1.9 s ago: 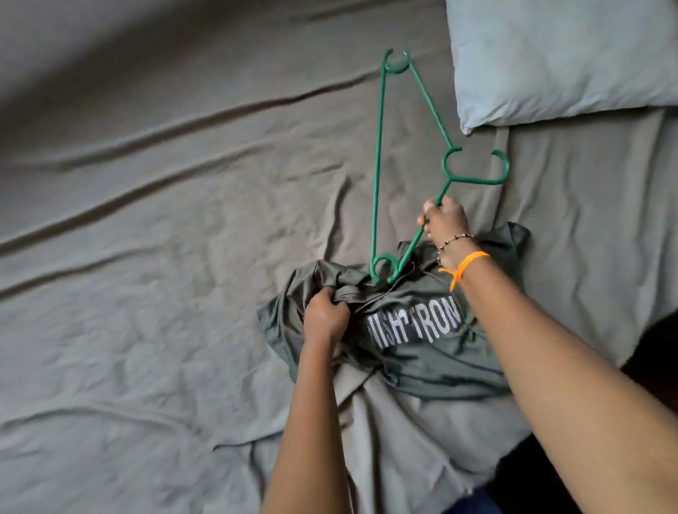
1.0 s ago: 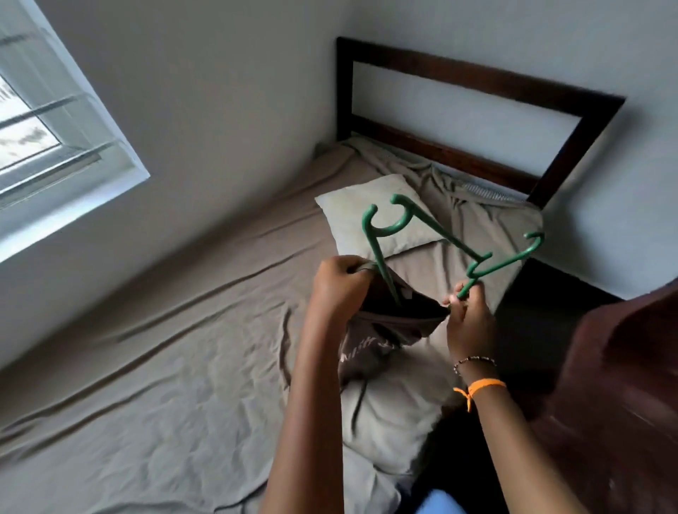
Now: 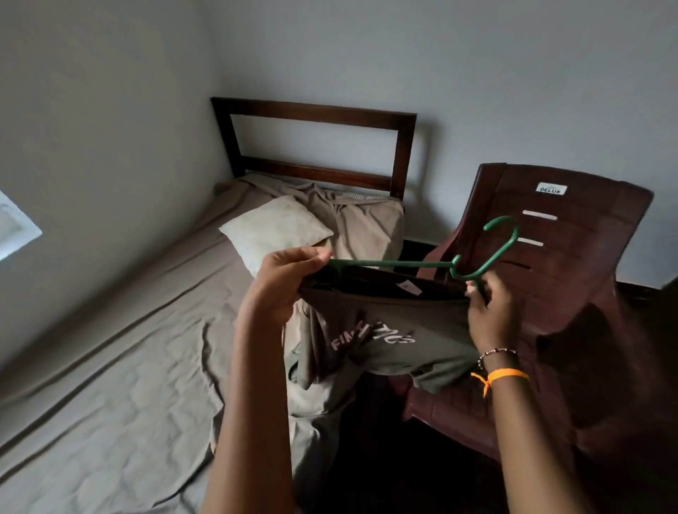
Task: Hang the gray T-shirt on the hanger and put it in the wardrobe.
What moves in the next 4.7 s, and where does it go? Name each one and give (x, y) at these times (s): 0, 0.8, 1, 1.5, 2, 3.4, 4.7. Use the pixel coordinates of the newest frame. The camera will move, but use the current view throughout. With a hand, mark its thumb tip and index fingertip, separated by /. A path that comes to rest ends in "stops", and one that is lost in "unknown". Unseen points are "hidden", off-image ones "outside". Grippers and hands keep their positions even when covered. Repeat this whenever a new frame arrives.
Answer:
gray T-shirt with white lettering: (383, 334) (426, 399) (423, 397) (438, 395) (477, 432) hidden hidden
green plastic hanger: (450, 270) (464, 309) (461, 300) (478, 286) (595, 341) hidden hidden
left hand: (331, 260)/(334, 256) (445, 288)/(438, 272) (430, 286)/(426, 282) (444, 254)/(437, 262) (446, 277)/(453, 273) unknown
right hand: (469, 287)/(465, 281) (462, 307)/(457, 311) (457, 301)/(452, 298) (495, 336)/(495, 300) (603, 332)/(592, 330) unknown

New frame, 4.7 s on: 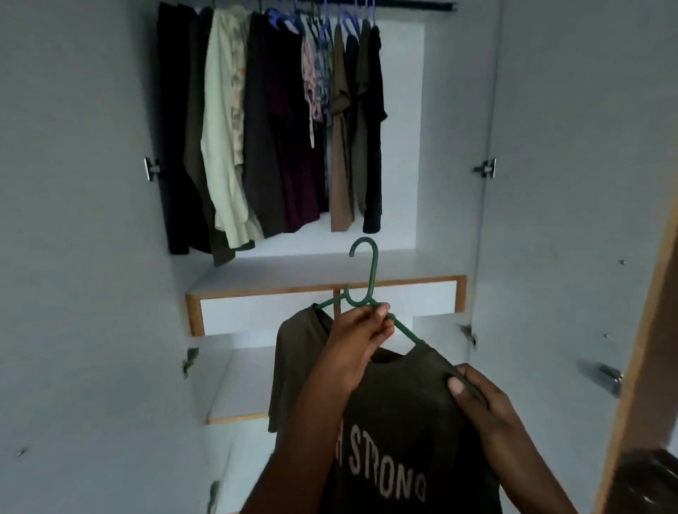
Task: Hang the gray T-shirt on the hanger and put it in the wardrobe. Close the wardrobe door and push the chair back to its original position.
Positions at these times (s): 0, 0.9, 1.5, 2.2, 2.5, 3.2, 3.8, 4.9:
gray T-shirt with white lettering: (397, 440) (412, 168) (400, 110) (394, 127) (400, 123) (386, 195) stops
green plastic hanger: (362, 303) (405, 92) (394, 29) hidden hidden (391, 70) hidden hidden
wooden wardrobe door: (85, 265) (85, 265) (85, 265) (85, 265) (85, 265) (85, 265) (85, 265) (88, 326)
left hand: (385, 309)/(393, 308) (397, 147)/(401, 147) (400, 109)/(392, 92) (404, 132)/(398, 110) (399, 145)/(397, 132) (395, 169)/(399, 169) (337, 244)/(343, 242) outside
right hand: (438, 372)/(433, 387) (419, 114)/(420, 120) (403, 44)/(404, 49) (392, 100)/(391, 100) (400, 133)/(398, 134) (408, 169)/(403, 172) (367, 230)/(363, 234) (49, 415)/(32, 414)

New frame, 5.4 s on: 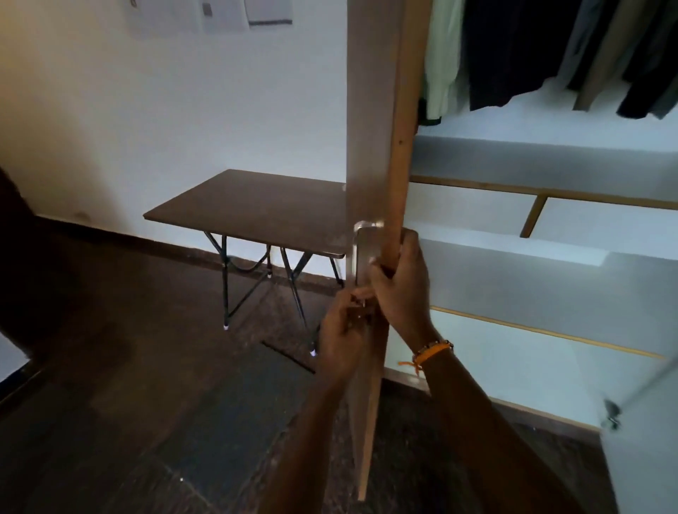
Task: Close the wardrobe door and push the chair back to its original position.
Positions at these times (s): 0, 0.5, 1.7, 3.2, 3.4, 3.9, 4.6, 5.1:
wooden wardrobe door: (379, 180) (476, 160) (472, 116) (465, 156) stops
wooden wardrobe door: (649, 445) (649, 445) (649, 445) outside outside outside outside outside
left hand: (371, 309)/(375, 300) (486, 248)/(489, 249) (540, 186)/(537, 183) outside outside outside (644, 245)/(598, 199) (581, 209)/(560, 149)
right hand: (369, 254)/(387, 233) (523, 237)/(539, 226) (555, 176)/(561, 175) outside outside outside outside (627, 154)/(612, 167)

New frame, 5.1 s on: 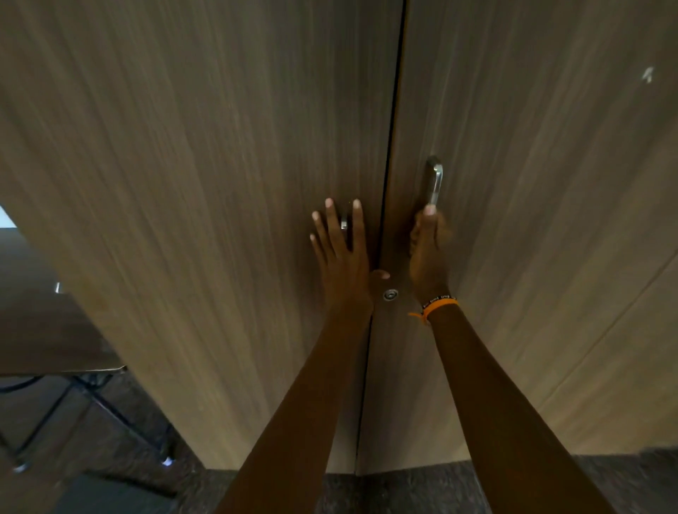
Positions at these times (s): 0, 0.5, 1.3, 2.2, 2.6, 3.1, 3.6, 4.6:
wooden wardrobe door: (524, 201) (486, 206) (510, 292) hidden hidden hidden hidden hidden
left hand: (397, 279)/(349, 204) (387, 256)/(354, 197) (333, 411)/(313, 360) unknown
right hand: (428, 209)/(414, 230) (419, 192)/(403, 212) (355, 405)/(353, 385) unknown

